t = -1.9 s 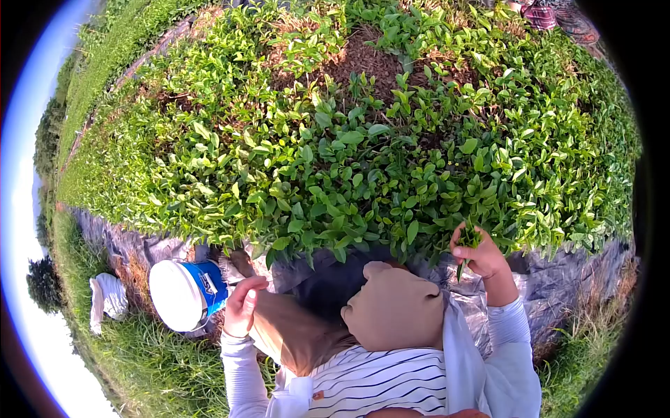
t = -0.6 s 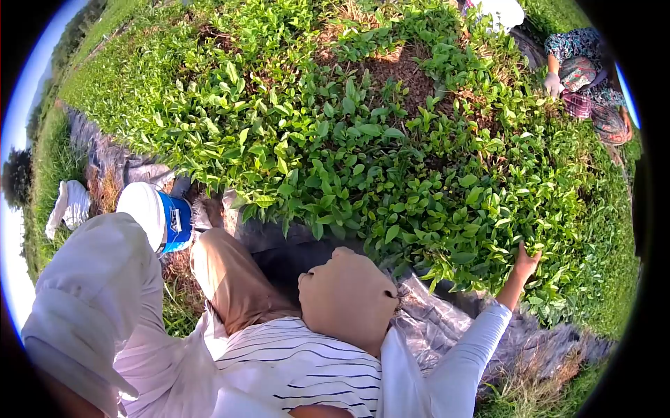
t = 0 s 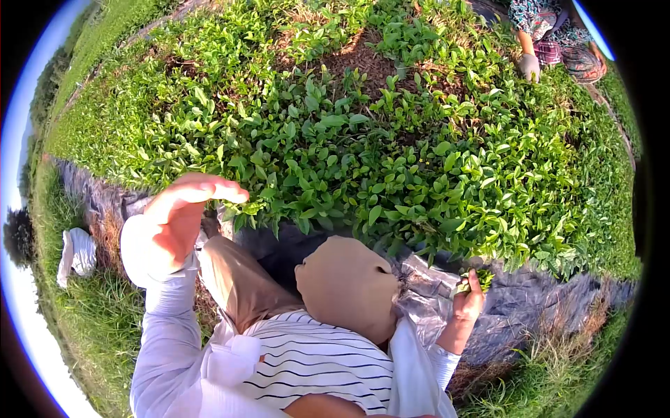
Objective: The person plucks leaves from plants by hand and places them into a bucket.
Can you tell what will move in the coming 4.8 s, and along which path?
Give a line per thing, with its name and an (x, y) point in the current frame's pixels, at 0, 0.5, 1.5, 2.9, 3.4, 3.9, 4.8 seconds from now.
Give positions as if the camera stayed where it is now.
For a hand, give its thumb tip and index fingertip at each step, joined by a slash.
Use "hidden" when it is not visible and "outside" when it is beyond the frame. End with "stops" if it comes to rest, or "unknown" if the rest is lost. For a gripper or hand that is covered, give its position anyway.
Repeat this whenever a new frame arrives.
bunch of plucked tea leaves: (476, 281) (463, 266) (493, 275) (489, 246) (485, 231) (480, 239) (448, 240)
left hand: (144, 264)/(209, 184) (247, 230)/(260, 223) (253, 239)/(263, 235) (253, 244)/(260, 239) (252, 244)/(260, 240) (246, 248)/(254, 243) (248, 247)/(256, 243)
right hand: (472, 272)/(477, 265) (464, 257)/(469, 250) (507, 261)/(505, 259) (484, 236)/(493, 232) (478, 232)/(493, 217) (472, 230)/(481, 223) (446, 243)/(452, 232)

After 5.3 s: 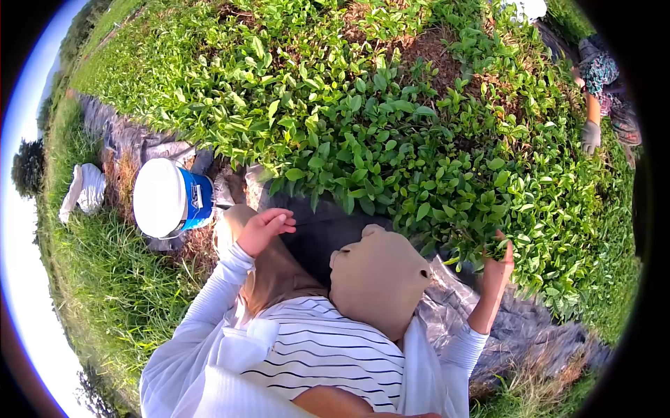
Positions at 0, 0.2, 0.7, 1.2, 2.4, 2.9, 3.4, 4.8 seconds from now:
white and blue plastic bucket: (172, 199) (172, 199) (172, 199) (172, 199) (172, 199) (169, 194) (175, 192) (135, 197)
bunch of plucked tea leaves: (494, 249) (481, 217) (448, 279) (420, 240) (120, 236) hidden hidden hidden
left hand: (282, 217)/(291, 214) (279, 221)/(287, 216) (278, 210)/(287, 207) (265, 197)/(273, 194) (125, 234)/(125, 229) (145, 206)/(146, 209) (154, 208)/(155, 212) (132, 201)/(129, 201)
right hand: (486, 251)/(497, 234) (482, 226)/(484, 210) (442, 283)/(448, 270) (421, 237)/(420, 224) (163, 212)/(151, 195) (206, 142)/(211, 139) (227, 115)/(230, 109) (222, 71)/(227, 69)

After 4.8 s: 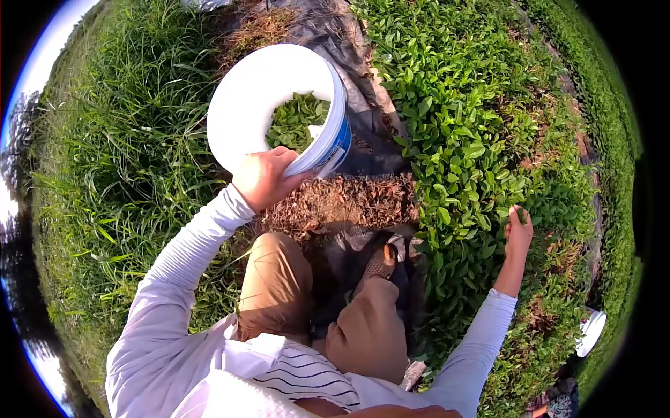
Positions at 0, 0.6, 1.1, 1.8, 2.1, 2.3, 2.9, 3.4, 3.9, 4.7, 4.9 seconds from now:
white and blue plastic bucket: (278, 113) (294, 89) (292, 89) (292, 89) (293, 88) (292, 89) (292, 88) (292, 88) (292, 89) (300, 85) (311, 82)
small handful of green tea shoots: (518, 214) (508, 204) (531, 215) (532, 217) (520, 176) (522, 181) (541, 201) (530, 164) (539, 199) (549, 208) (553, 216)
left hand: (305, 178)/(298, 165) (319, 120)/(315, 113) (319, 122)/(315, 112) (319, 123)/(318, 114) (320, 123)/(317, 113) (319, 123)/(316, 114) (320, 122)/(316, 113) (319, 123)/(316, 112) (318, 122)/(315, 113) (324, 125)/(325, 107) (337, 125)/(337, 107)
right hand: (512, 209)/(513, 210) (497, 199)/(503, 197) (524, 208)/(528, 206) (534, 201)/(536, 200) (520, 181)/(524, 174) (516, 179)/(519, 177) (541, 187)/(541, 189) (529, 166)/(533, 164) (539, 178)/(540, 180) (558, 194)/(553, 197) (558, 202)/(555, 204)

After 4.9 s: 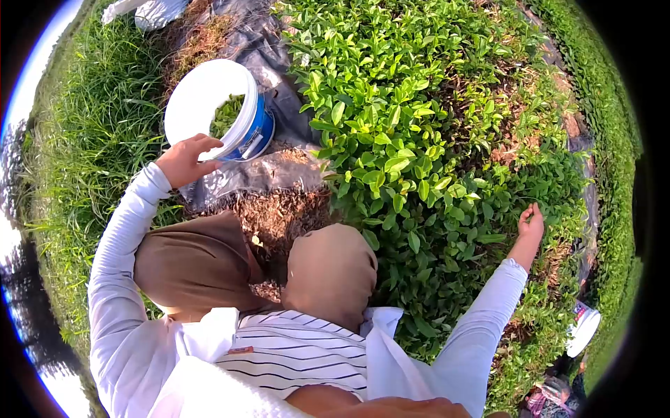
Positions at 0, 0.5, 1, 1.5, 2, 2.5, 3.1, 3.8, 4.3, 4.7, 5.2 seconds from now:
small handful of green tea shoots: (529, 217) (533, 217) (537, 204) (546, 221) (543, 177) (525, 190) (536, 251) (543, 245) (533, 250) (533, 238) (539, 228)
left hand: (219, 170)/(221, 148) (212, 223)/(218, 202) (214, 217)/(221, 201) (215, 216)/(222, 199) (221, 216)/(228, 198) (221, 217)/(229, 200) (234, 222)/(242, 204) (242, 226)/(253, 209) stops
right hand: (536, 201)/(533, 203) (538, 202)/(537, 196) (539, 189)/(541, 194) (556, 206)/(553, 199) (539, 170)/(549, 172) (517, 187)/(528, 186) (550, 234)/(547, 234) (548, 231)/(550, 229) (540, 239)/(541, 236) (537, 226)/(538, 227) (546, 218)/(544, 218)

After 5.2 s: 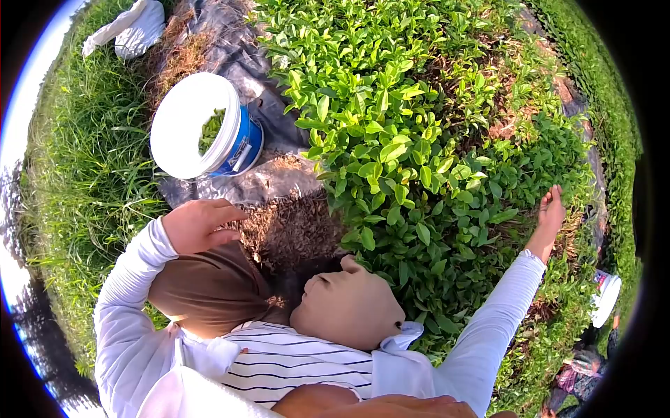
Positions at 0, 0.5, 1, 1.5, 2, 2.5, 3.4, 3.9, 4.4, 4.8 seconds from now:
small handful of green tea shoots: (550, 200) (545, 209) (552, 224) (547, 171) (551, 170) (554, 192) (533, 189) (553, 247) (549, 249) (538, 218)
left hand: (236, 239)/(244, 217) (233, 238)/(241, 217) (236, 239)/(243, 218) (239, 237)/(248, 217) (239, 232)/(247, 213) (237, 231)/(245, 211) (235, 241)/(246, 219) (228, 245)/(238, 223) (227, 248)/(239, 226) (233, 250)/(246, 227)
right hand: (556, 188)/(554, 189) (549, 193)/(557, 202) (560, 208)/(558, 208) (539, 167)/(553, 169) (544, 163)/(556, 166) (558, 177)/(559, 180) (526, 188)/(536, 180) (564, 233)/(563, 228) (559, 235)/(556, 237) (533, 218)/(546, 210)

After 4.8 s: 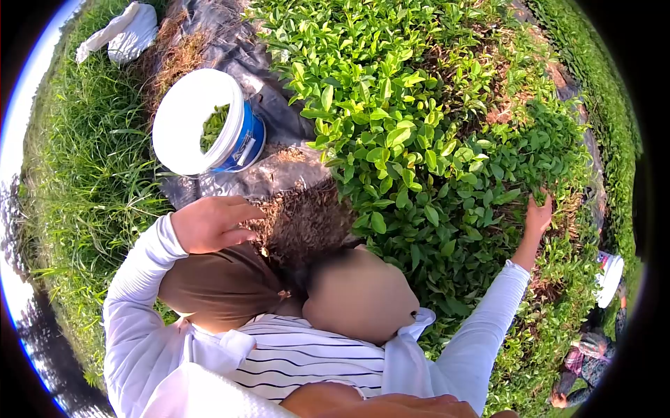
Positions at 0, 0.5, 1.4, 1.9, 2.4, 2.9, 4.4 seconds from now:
small handful of green tea shoots: (539, 199) (557, 258) (545, 213) (550, 208) (549, 222) (558, 221) (556, 182)
left hand: (248, 238)/(260, 215) (251, 232)/(262, 211) (262, 234)/(273, 212) (259, 232)/(270, 211) (258, 232)/(267, 210) (264, 228)/(272, 208) (270, 223)/(278, 201)
right hand: (535, 199)/(546, 191) (569, 243)/(567, 239) (544, 202)/(547, 202) (546, 203)/(551, 199) (557, 210)/(555, 207) (558, 215)/(558, 217) (551, 179)/(561, 179)

